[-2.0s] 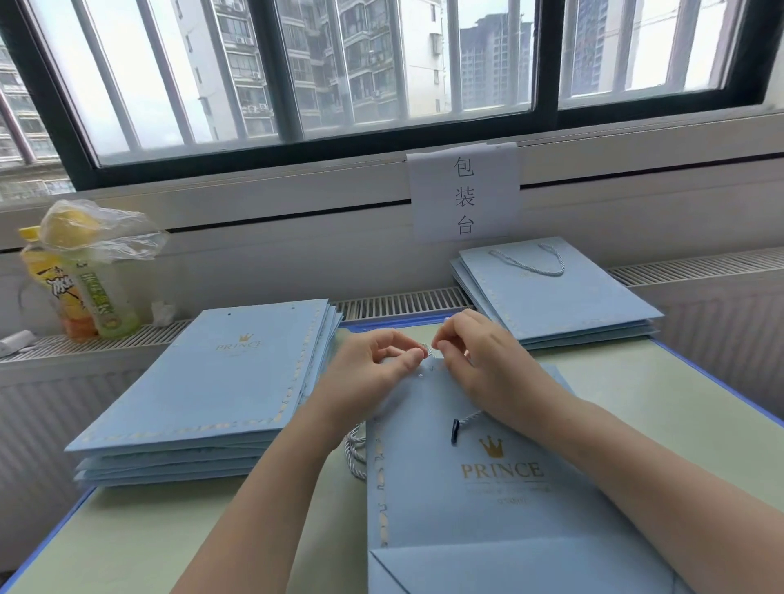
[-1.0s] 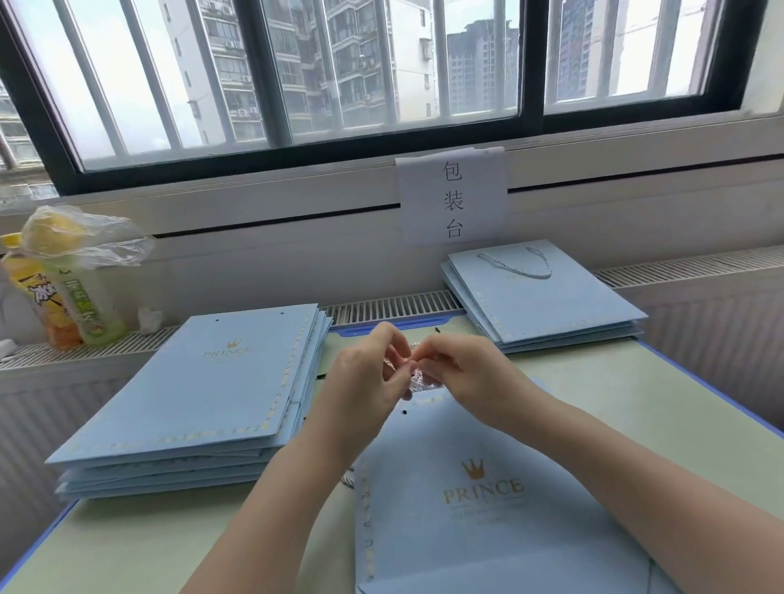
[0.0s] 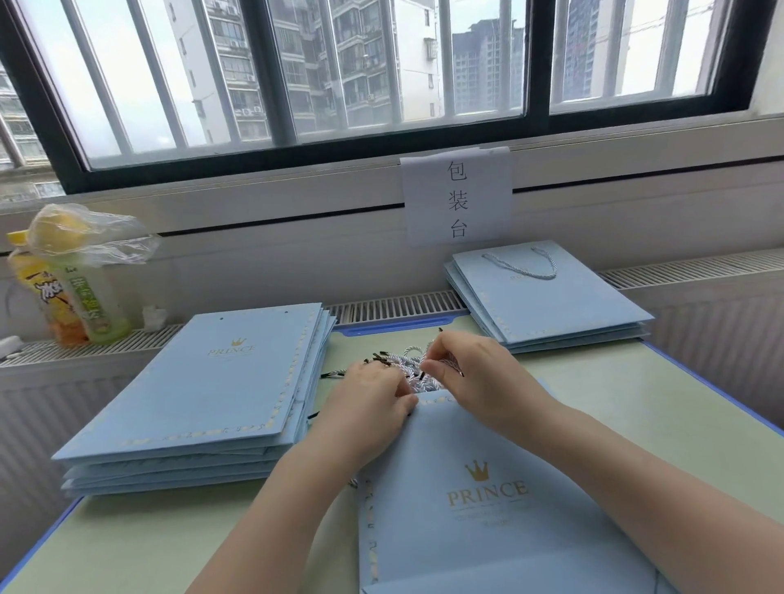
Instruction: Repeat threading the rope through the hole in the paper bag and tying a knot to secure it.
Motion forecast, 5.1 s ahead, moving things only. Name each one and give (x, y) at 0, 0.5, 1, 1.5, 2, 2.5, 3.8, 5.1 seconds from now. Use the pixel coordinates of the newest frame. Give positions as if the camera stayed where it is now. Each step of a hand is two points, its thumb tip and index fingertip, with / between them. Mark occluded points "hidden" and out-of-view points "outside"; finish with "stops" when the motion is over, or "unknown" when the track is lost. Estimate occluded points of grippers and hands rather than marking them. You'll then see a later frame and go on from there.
light blue PRINCE paper bag: (496, 518) (499, 512) (498, 509) (498, 510) (495, 519) (493, 518) (478, 528) (475, 517)
silver twisted rope with black tips: (439, 364) (425, 361) (436, 368) (438, 380) (432, 381) (401, 392) (443, 340) (474, 418)
left hand: (414, 390)/(411, 396) (403, 351)/(409, 361) (401, 347)/(408, 353) (398, 343)/(410, 352) (366, 318)/(383, 372) (396, 333)/(395, 388) (349, 373)/(338, 397) (415, 357)/(407, 362)
right hand: (420, 357)/(426, 363) (421, 355)/(429, 360) (401, 376)/(414, 373) (401, 380)/(416, 377) (390, 385)/(418, 376) (390, 380)/(401, 371) (544, 253)/(525, 229) (436, 342)/(446, 359)

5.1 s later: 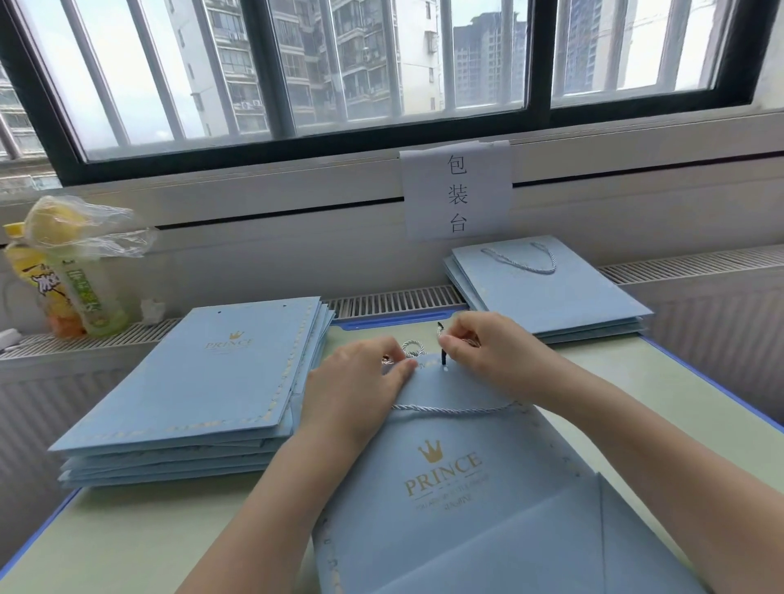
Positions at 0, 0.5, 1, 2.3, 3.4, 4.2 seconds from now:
light blue PRINCE paper bag: (472, 508) (471, 503) (469, 505) (473, 514) (457, 544) (510, 484)
silver twisted rope with black tips: (472, 412) (461, 405) (460, 406) (472, 420) (457, 486) (528, 416)
left hand: (414, 350)/(406, 355) (405, 339)/(397, 355) (402, 336)/(396, 353) (423, 342)/(412, 359) (424, 416)/(435, 408) (470, 377)/(449, 375)
right hand: (434, 335)/(445, 353) (437, 349)/(446, 355) (435, 330)/(446, 348) (433, 346)/(442, 345) (416, 372)/(410, 376) (491, 295)/(478, 305)

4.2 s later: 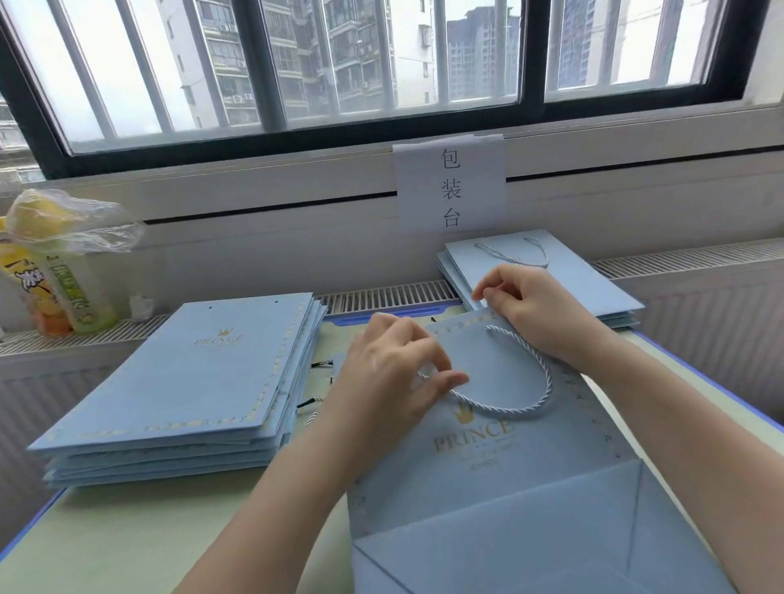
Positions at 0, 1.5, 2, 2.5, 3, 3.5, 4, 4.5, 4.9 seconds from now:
light blue PRINCE paper bag: (502, 478) (427, 306) (440, 334) (450, 356) (458, 364) (444, 349) (407, 325) (349, 279) (381, 284)
silver twisted rope with black tips: (521, 410) (380, 276) (457, 263) (524, 251) hidden hidden hidden hidden hidden
left hand: (463, 371)/(442, 370) (351, 334)/(374, 339) unknown
right hand: (484, 289)/(471, 300) (506, 229)/(440, 266) (443, 299)/(439, 309) (526, 283)/(530, 270) (491, 305)/(484, 269) (467, 320)/(445, 313) (432, 340)/(409, 312) (418, 334)/(398, 349) (411, 360)/(398, 371)

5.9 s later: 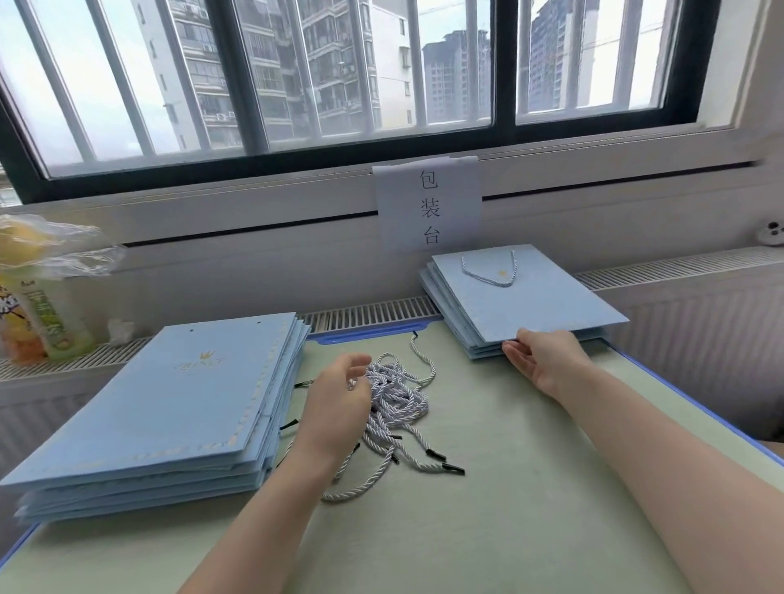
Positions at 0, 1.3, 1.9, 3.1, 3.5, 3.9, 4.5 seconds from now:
light blue PRINCE paper bag: (521, 290) (482, 303) stops
light blue PRINCE paper bag: (172, 392) (172, 392) (172, 392) (160, 403) (298, 369) (412, 360) (405, 362)
left hand: (360, 374)/(372, 352) (382, 379)/(377, 375) (366, 345)/(373, 338) (255, 381)/(253, 380) (382, 386)/(374, 392) (328, 327)/(292, 297) (307, 326)/(288, 301)
right hand: (514, 333)/(511, 333) (406, 383)/(411, 382) (387, 357)/(380, 338) (390, 376)/(387, 370) (398, 342)/(382, 377) (479, 293)/(454, 327) (478, 282)/(483, 326)

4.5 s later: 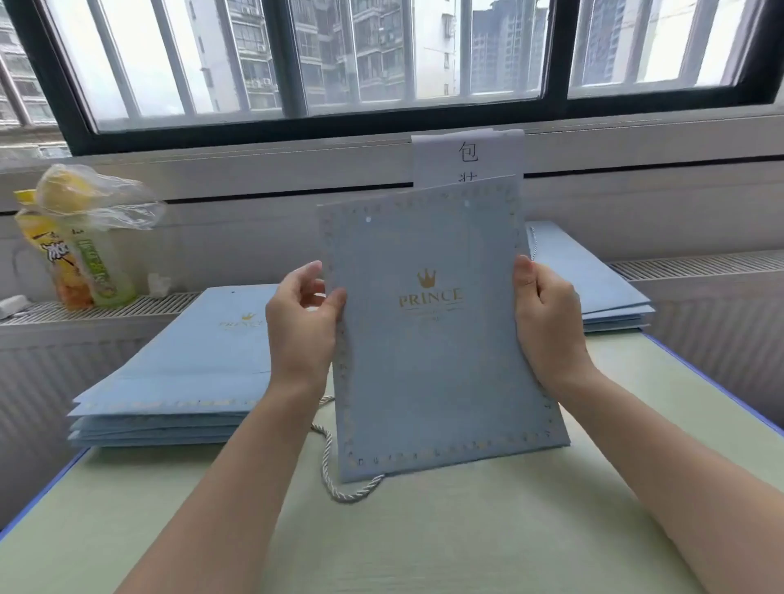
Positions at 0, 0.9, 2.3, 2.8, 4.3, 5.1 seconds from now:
light blue PRINCE paper bag: (439, 331) (446, 407) (516, 476) stops
silver twisted rope with black tips: hidden hidden (427, 323) (453, 355) (558, 362) (579, 375)
left hand: (341, 289)/(323, 263) (301, 268)/(336, 295) (434, 337)/(438, 343) (419, 314)/(432, 336) (418, 331)/(427, 331) (400, 338)/(398, 353)
right hand: (519, 257)/(520, 304) (480, 306)/(483, 346) (440, 304)/(426, 302) (443, 294)/(430, 300) (430, 317)/(423, 320) (424, 328)/(430, 337)

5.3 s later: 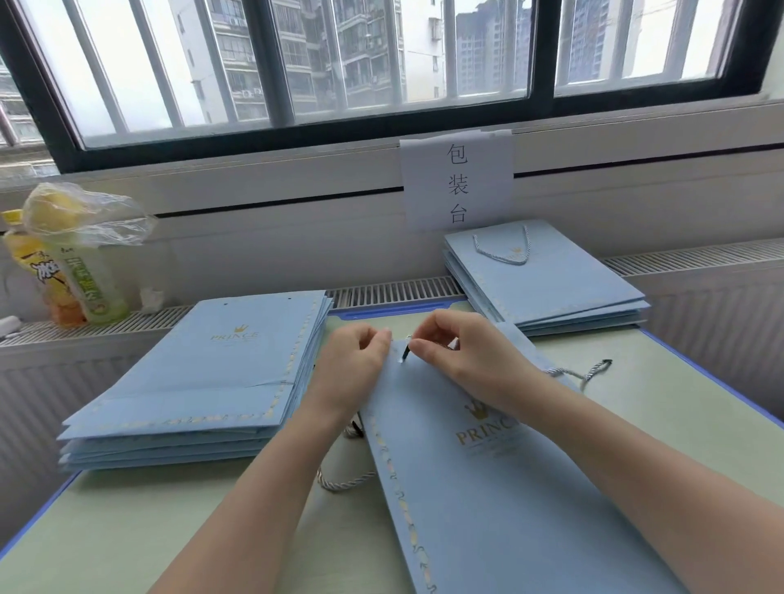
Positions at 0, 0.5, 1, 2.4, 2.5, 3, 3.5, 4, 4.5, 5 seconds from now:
light blue PRINCE paper bag: (512, 480) (502, 476) (504, 478) (506, 499) (506, 496) (490, 505) stops
silver twisted rope with black tips: (564, 372) (542, 361) (547, 365) (475, 310) (475, 323) (465, 392) (399, 415) (428, 405) (431, 398) (431, 399)
left hand: (386, 326)/(380, 359) (368, 299)/(361, 359) (381, 310)/(350, 352) (426, 377)/(423, 344) (422, 371)/(421, 341) (413, 378)/(403, 373) (436, 362)/(440, 356) (415, 347)/(417, 341) (411, 336)/(426, 359) (415, 335)/(426, 355)
right hand: (408, 342)/(408, 347) (401, 338)/(406, 345) (397, 346)/(398, 341) (503, 236)/(478, 251) (507, 248)/(485, 245) (465, 309)/(484, 305) (432, 359)/(419, 343) (417, 338)/(413, 337) stops

